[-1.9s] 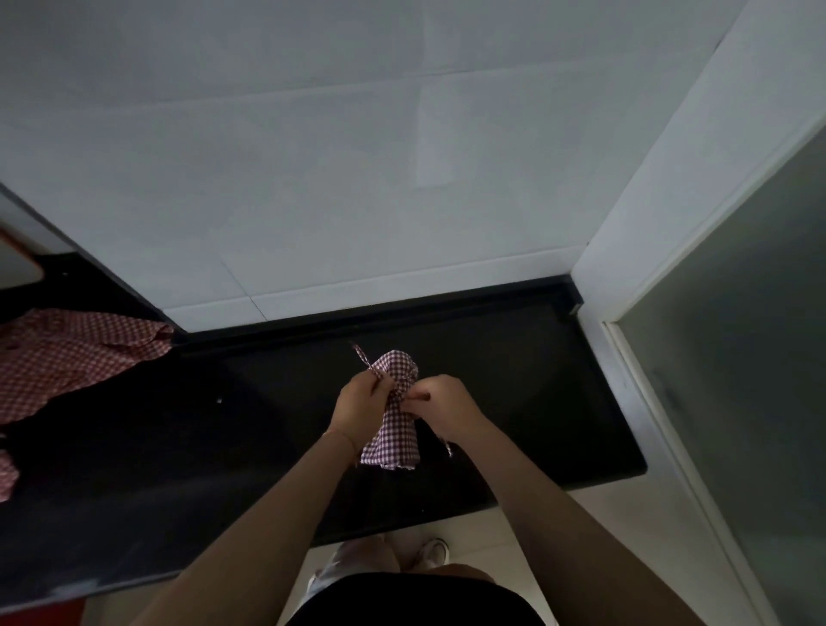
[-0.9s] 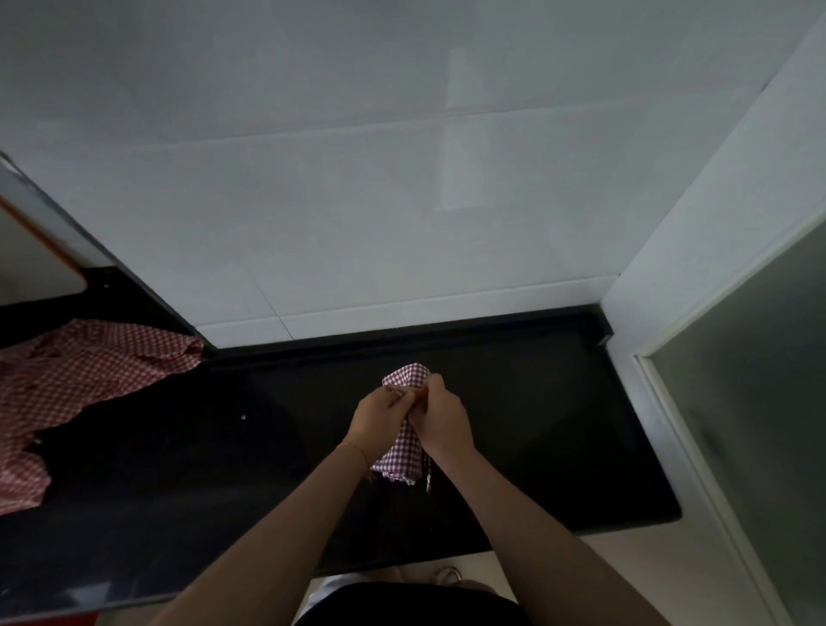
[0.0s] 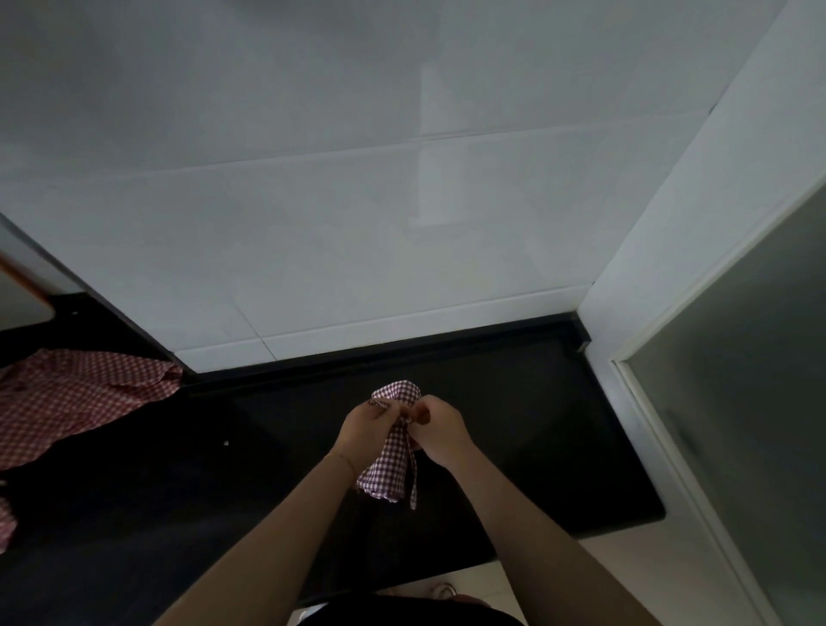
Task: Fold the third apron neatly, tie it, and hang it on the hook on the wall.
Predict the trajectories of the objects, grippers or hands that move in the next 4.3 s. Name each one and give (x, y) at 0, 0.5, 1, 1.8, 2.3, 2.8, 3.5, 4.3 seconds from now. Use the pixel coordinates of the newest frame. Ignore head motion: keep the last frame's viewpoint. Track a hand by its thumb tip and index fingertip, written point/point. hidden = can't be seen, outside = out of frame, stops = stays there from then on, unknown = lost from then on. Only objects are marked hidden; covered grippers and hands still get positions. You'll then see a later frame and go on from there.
rolled maroon checked apron: (391, 441) (389, 441) (387, 437) (389, 435) (390, 431) (384, 434) (384, 435) (369, 439)
left hand: (396, 403)/(412, 412) (392, 404)/(407, 412) (384, 400)/(401, 408) (381, 404)/(398, 406) (370, 407)/(379, 414) (358, 420)/(354, 393) (378, 417)/(377, 434) (389, 418)/(398, 423)
right hand: (412, 419)/(409, 418) (410, 411)/(410, 409) (428, 404)/(422, 406) (409, 425)/(408, 424) (408, 420)/(404, 431) (414, 426)/(412, 424) (404, 417)/(400, 417) (402, 397)/(388, 400)

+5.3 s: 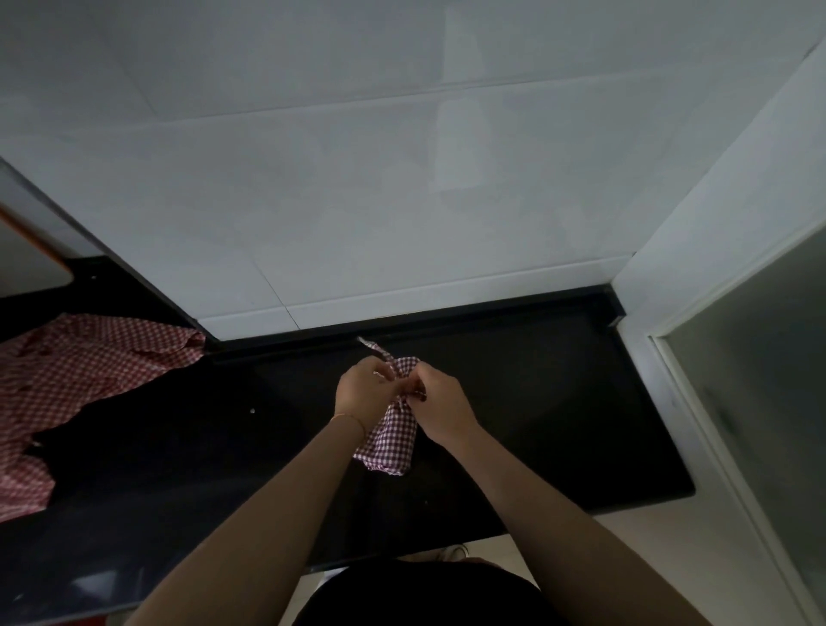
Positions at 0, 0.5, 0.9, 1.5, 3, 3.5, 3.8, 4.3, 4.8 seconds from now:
rolled maroon checked apron: (394, 416) (409, 413) (407, 412) (415, 402) (412, 405) (409, 405) (412, 404) (431, 334) (483, 156)
left hand: (412, 379)/(395, 380) (414, 391)/(411, 385) (407, 391)/(407, 389) (416, 392)/(409, 392) (423, 385)/(431, 377) (408, 387)/(421, 386) (412, 388)/(424, 387) (439, 355)/(422, 317) (523, 125)/(496, 101)
right hand: (409, 388)/(406, 387) (405, 392)/(401, 368) (405, 395)/(402, 379) (419, 384)/(413, 391) (428, 381)/(424, 395) (422, 389)/(422, 396) (422, 387)/(420, 397) (474, 326)/(484, 333) (521, 112)/(531, 95)

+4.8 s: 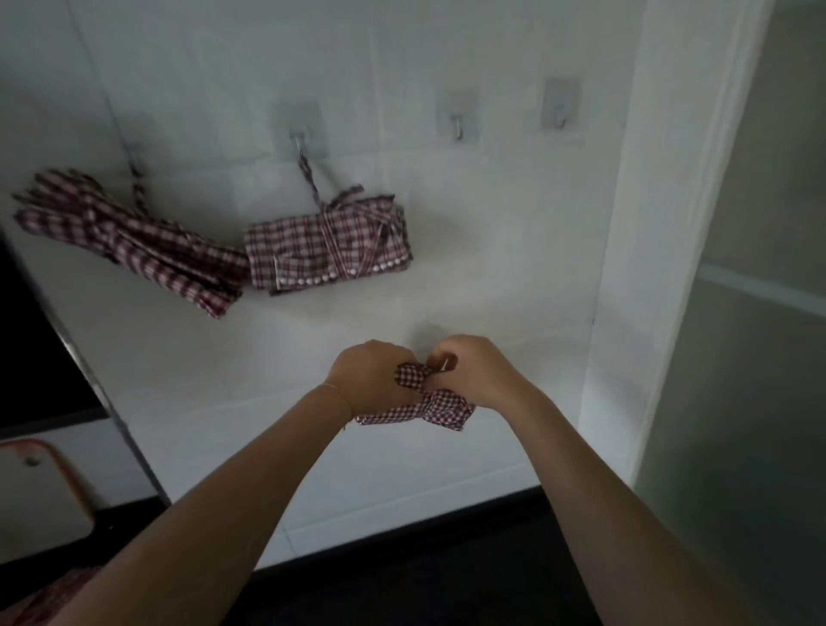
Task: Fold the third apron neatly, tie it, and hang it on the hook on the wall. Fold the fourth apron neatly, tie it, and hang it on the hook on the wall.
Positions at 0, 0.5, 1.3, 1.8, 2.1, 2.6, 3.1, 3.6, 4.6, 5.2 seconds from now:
rolled maroon checked apron: (418, 404) (472, 311) (452, 215) (465, 215) (468, 220) (474, 223) stops
red gingham apron with lace trim: (45, 599) (45, 599) (45, 599) (45, 599) (45, 599) (45, 599) outside outside outside outside
left hand: (427, 392)/(416, 379) (474, 298)/(472, 250) (444, 207)/(456, 147) (444, 208)/(457, 155) (451, 211)/(450, 166) (367, 456)/(370, 459) outside outside outside outside/(352, 612)
right hand: (424, 387)/(430, 377) (498, 248)/(491, 256) (464, 124)/(464, 125) (460, 135)/(468, 143) (480, 113)/(491, 128) (395, 402)/(397, 418) (137, 621)/outside outside outside/(402, 597) (416, 562)/(425, 577)

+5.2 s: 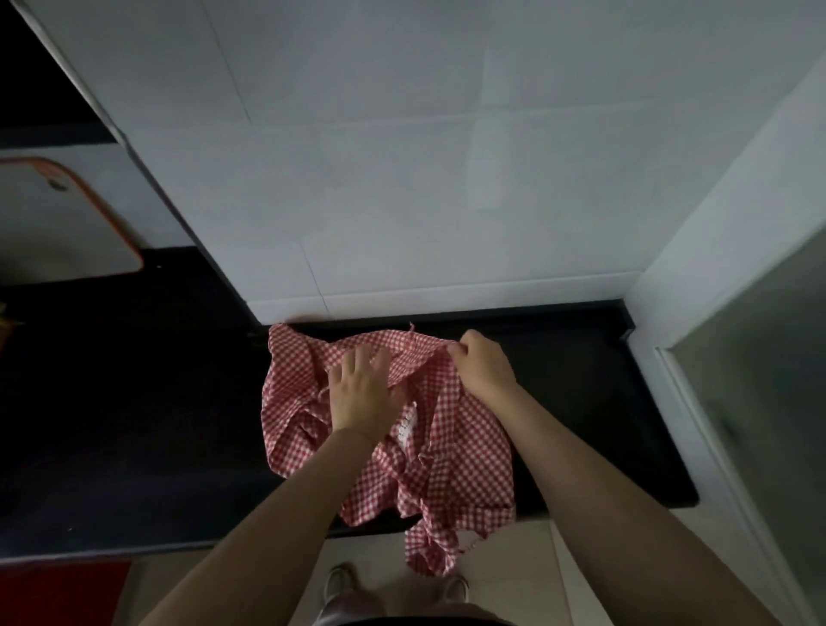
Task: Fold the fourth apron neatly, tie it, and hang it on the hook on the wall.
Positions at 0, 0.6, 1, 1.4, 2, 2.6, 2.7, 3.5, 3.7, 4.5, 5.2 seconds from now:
red gingham apron with lace trim: (398, 426) (453, 423) (495, 388) (434, 411) (421, 437) (426, 428) (420, 428) (429, 455) (412, 436) (418, 417) (427, 436)
left hand: (396, 391)/(385, 366) (408, 285)/(404, 286) (443, 355)/(442, 332) (400, 427)/(372, 395) (386, 397)/(379, 404) (424, 388)/(411, 362) (407, 428)/(381, 393) (369, 390)/(369, 386) (311, 318)/(313, 311) (307, 424)/(280, 415) (382, 416)/(378, 396)
right hand: (452, 339)/(458, 353) (513, 337)/(525, 352) (528, 324)/(532, 321) (485, 428)/(498, 423) (528, 402)/(535, 410) (504, 365)/(506, 352) (486, 396)/(487, 383) (449, 355)/(447, 358) (437, 298)/(434, 300) (437, 451)/(445, 389) (475, 452)/(492, 394)

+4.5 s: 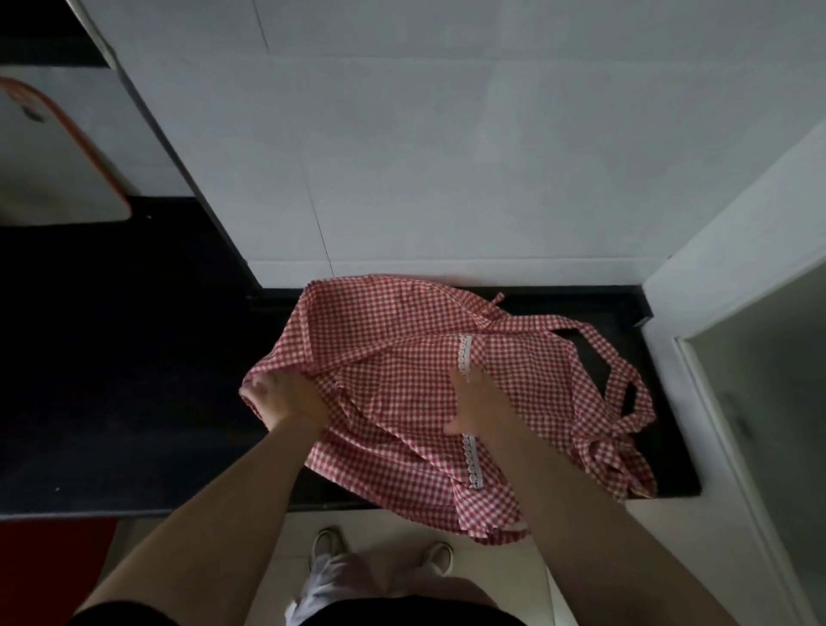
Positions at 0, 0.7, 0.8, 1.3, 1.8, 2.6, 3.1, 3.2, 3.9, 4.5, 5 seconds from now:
red gingham apron with lace trim: (432, 398) (434, 417) (434, 419) (436, 420) (436, 403) (432, 365) (429, 385) (431, 387) (437, 381) (435, 368) (428, 353)
left hand: (309, 397)/(280, 385) (388, 392)/(384, 371) (434, 433)/(427, 383) (423, 431)/(427, 417) (408, 322)/(409, 334) (400, 231)/(402, 178) (390, 427)/(364, 390) (391, 420)/(349, 387) (412, 434)/(378, 387) (384, 377)/(381, 383) (329, 366)/(329, 352)
right hand: (442, 430)/(453, 367) (482, 434)/(501, 376) (484, 438)/(496, 385) (484, 419)/(482, 414) (508, 328)/(505, 335) (503, 226)/(507, 199) (461, 440)/(498, 380) (478, 438)/(518, 376) (504, 382)/(522, 363) (477, 340)/(472, 348) (548, 253)/(547, 263)

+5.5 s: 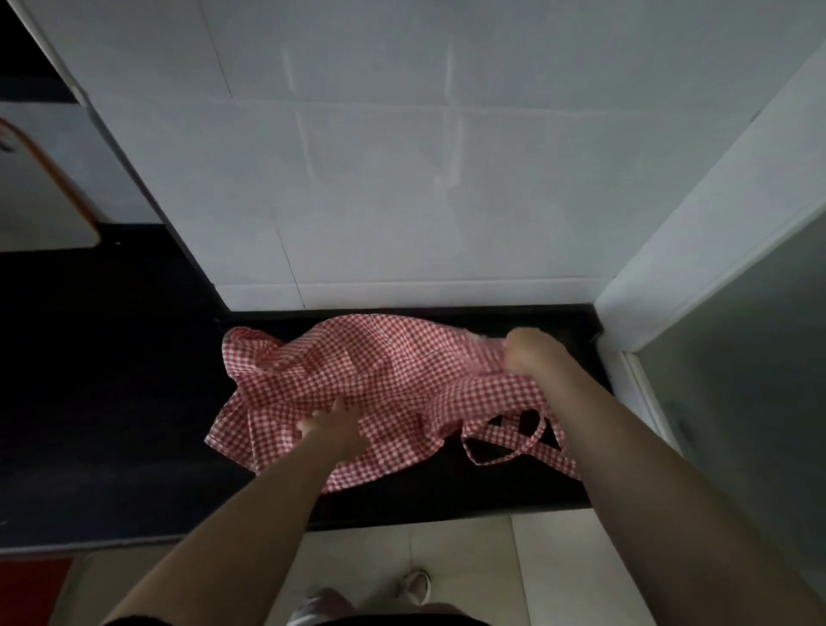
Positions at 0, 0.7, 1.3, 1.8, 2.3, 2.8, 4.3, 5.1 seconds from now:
red gingham apron with lace trim: (387, 394) (379, 444) (410, 436) (403, 451) (404, 450) (391, 456) (399, 450) (418, 264)
left hand: (369, 435)/(352, 407) (338, 412)/(332, 417) (374, 366)/(363, 360) (342, 413)/(347, 400) (347, 366)/(344, 366) (358, 366)/(357, 368) (325, 368)/(323, 373) (287, 159)/(284, 185)
right hand: (500, 363)/(511, 351) (474, 404)/(482, 403) (445, 373)/(445, 369) (446, 420)/(446, 399) (446, 382)/(457, 379) (420, 422)/(422, 391) (463, 376)/(465, 371) (539, 165)/(541, 164)

